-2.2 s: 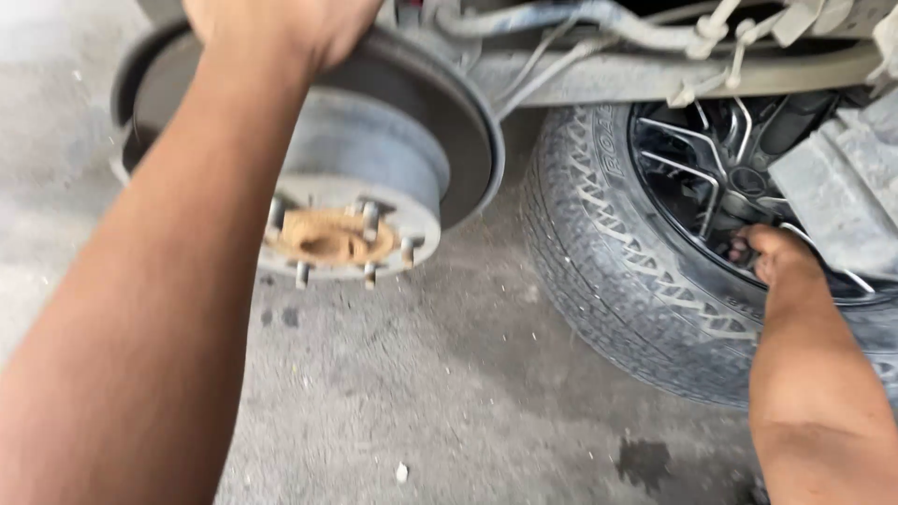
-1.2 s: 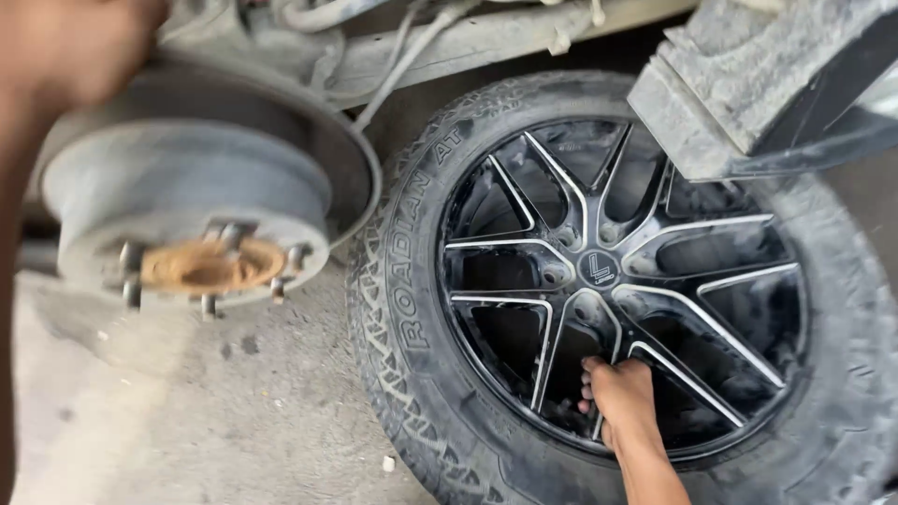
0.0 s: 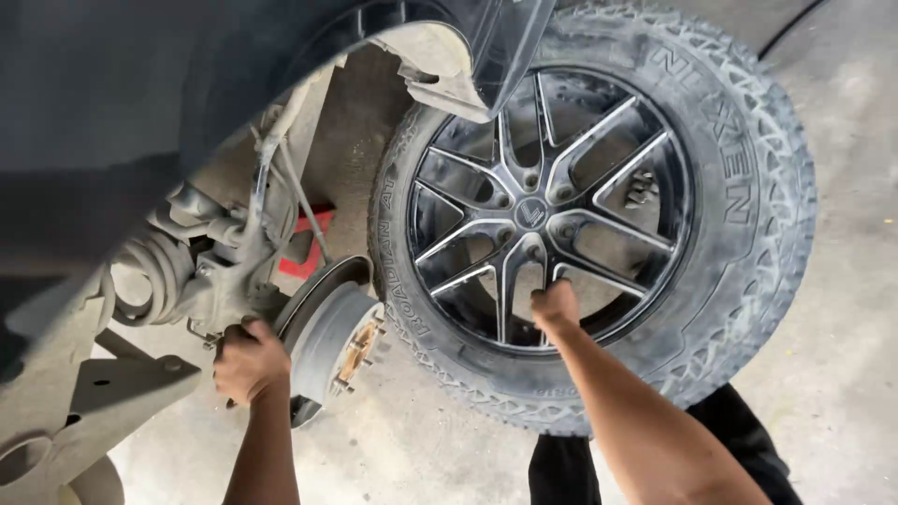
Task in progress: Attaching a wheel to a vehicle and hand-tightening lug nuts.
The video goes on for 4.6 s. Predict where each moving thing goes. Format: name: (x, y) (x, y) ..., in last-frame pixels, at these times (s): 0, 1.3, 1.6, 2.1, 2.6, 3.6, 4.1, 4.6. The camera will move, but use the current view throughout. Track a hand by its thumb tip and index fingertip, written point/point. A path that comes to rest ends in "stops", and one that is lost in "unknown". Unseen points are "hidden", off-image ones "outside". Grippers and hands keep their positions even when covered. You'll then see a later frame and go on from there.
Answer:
wheel with black alloy rim and Nexen tire: (568, 217) (580, 385) (539, 411) (490, 468) outside (564, 495) outside outside
left hand: (247, 318)/(242, 333) (202, 300)/(190, 325) (212, 302)/(173, 316) outside outside outside unknown
right hand: (534, 292)/(545, 298) (587, 434)/(603, 436) (517, 477)/(533, 486) (707, 447)/(732, 416) (686, 443)/(709, 409) outside outside outside

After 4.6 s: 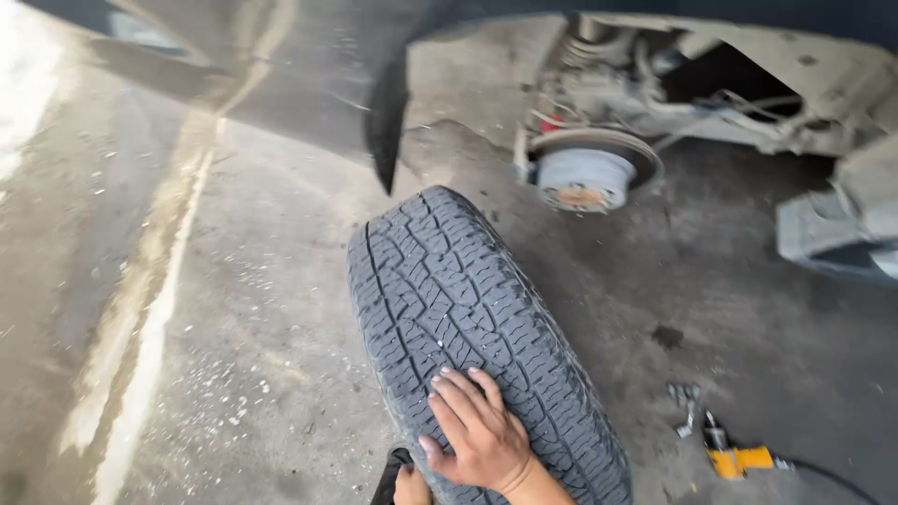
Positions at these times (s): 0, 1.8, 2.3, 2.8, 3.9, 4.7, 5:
wheel with black alloy rim and Nexen tire: (477, 358) (496, 341) (442, 339) (448, 281) (463, 197) (487, 98) (528, 114)
right hand: (426, 434)/(437, 391) (545, 275)/(553, 299) (481, 285)/(509, 300) (509, 240)/(520, 256) (534, 97)/(557, 87) (621, 177)/(629, 175) (558, 228)/(564, 218)

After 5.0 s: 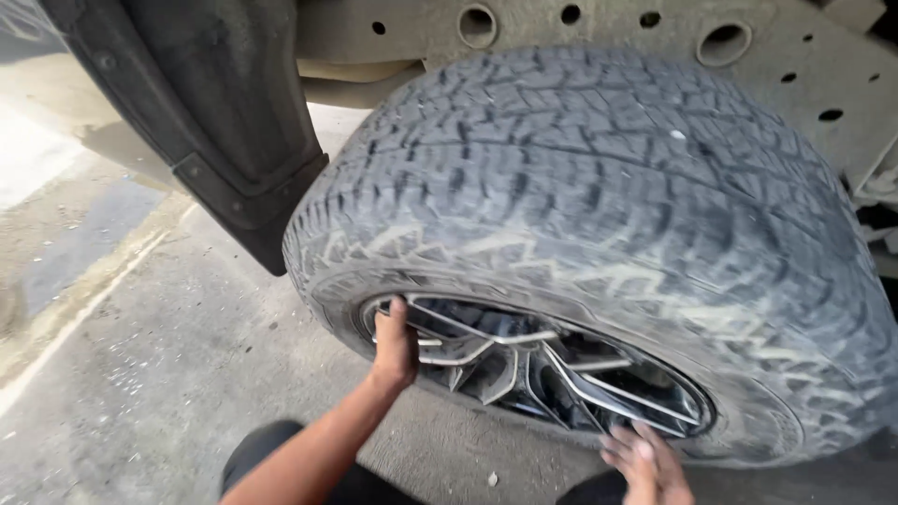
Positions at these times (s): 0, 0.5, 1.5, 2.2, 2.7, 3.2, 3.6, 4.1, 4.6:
wheel with black alloy rim and Nexen tire: (575, 274) (570, 270) (508, 288) (482, 291) (498, 274) (504, 250) (488, 240) (504, 233) (526, 225)
left hand: (395, 297)/(407, 285) (396, 294)/(415, 279) (393, 273)/(402, 258) (406, 252)/(413, 258) (418, 242)/(422, 251) (417, 237)/(424, 251) (417, 241)/(426, 250) (422, 237)/(435, 251) (404, 242)/(422, 248)
right hand: (638, 441)/(641, 421) (595, 333)/(608, 313) (596, 340)/(568, 344) (592, 361)/(550, 361) (606, 351)/(564, 343) (611, 331)/(571, 324) (597, 303)/(602, 284) (625, 313)/(615, 296) (630, 305)/(613, 284)

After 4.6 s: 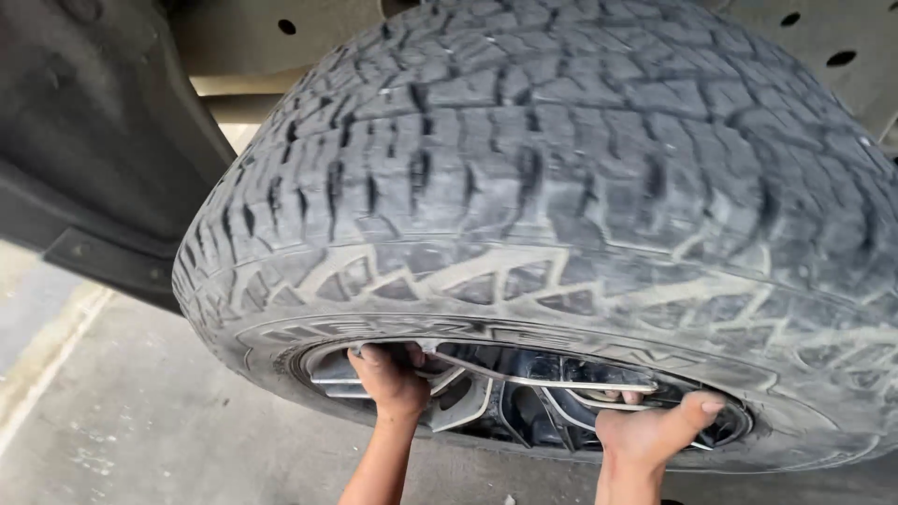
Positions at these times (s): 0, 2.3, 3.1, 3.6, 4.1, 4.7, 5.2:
wheel with black alloy rim and Nexen tire: (533, 267) (556, 249) stops
chrome socket: hidden outside (590, 416) outside outside outside (557, 478)
slim lug nut key adapter: hidden outside outside outside outside outside (574, 438)
right hand: (720, 401)/(674, 345) outside outside outside outside outside outside

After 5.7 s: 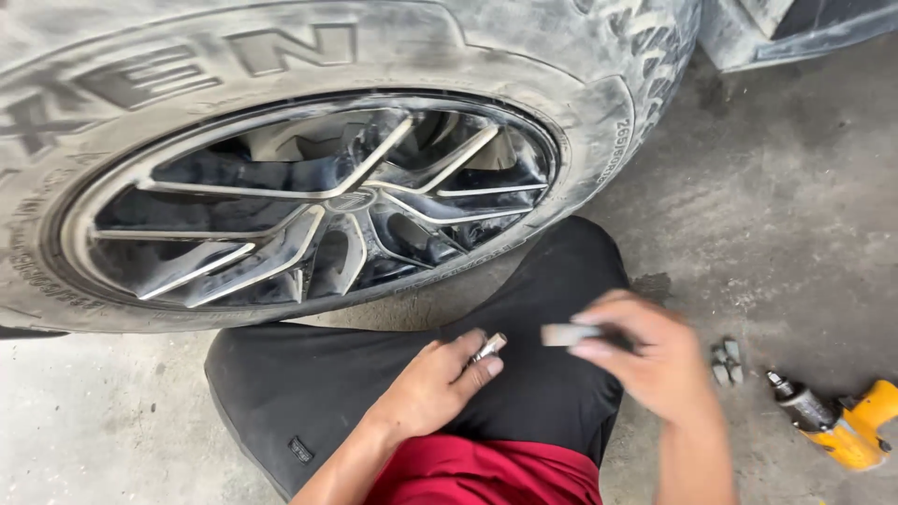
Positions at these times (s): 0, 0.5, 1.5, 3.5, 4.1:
chrome socket: (474, 359) (423, 386) (403, 349) (429, 386) (335, 387)
slim lug nut key adapter: (492, 344) (441, 373) (406, 319) (423, 342) (327, 364)
single gray lug nut: (564, 335) (457, 360) (407, 295) (412, 311) (301, 343)
bunch of gray lug nuts: (725, 362) (725, 362) (725, 362) (569, 366) (220, 408)
left hand: (497, 360)/(486, 360) (446, 392)/(434, 396) (422, 303)/(418, 319) (398, 306)/(462, 291) (320, 331)/(343, 327)
right hand: (589, 347)/(593, 320) (459, 352)/(461, 343) (573, 408)/(597, 396) (561, 329)/(576, 300) (317, 389)/(319, 357)

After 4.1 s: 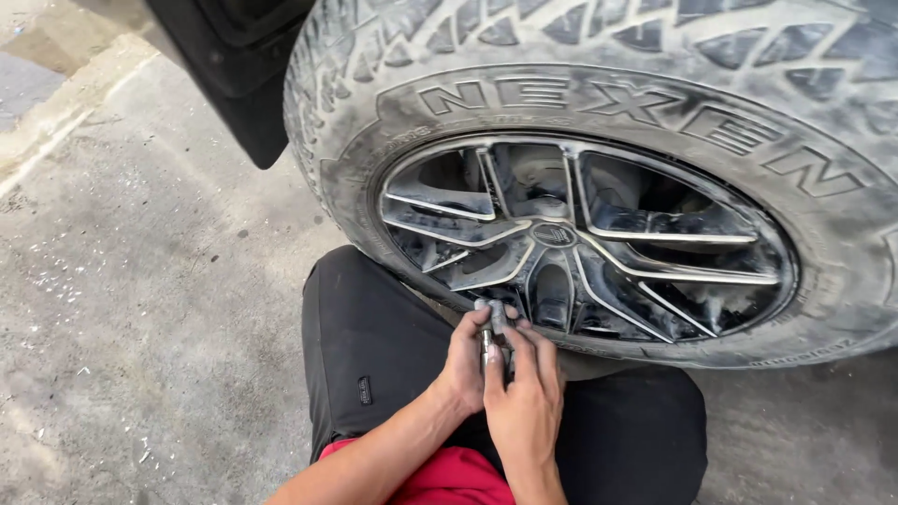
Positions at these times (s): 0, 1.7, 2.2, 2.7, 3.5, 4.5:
chrome socket: (488, 359) hidden hidden hidden (469, 354) outside
bunch of gray lug nuts: (501, 323) (397, 277) (272, 243) (270, 270) (448, 307) outside
left hand: (486, 308)/(510, 317) (420, 277)/(416, 277) (276, 242)/(265, 235) (269, 255)/(279, 250) (463, 309)/(464, 302) outside
right hand: (492, 352)/(509, 329) (514, 375)/(522, 370) unknown

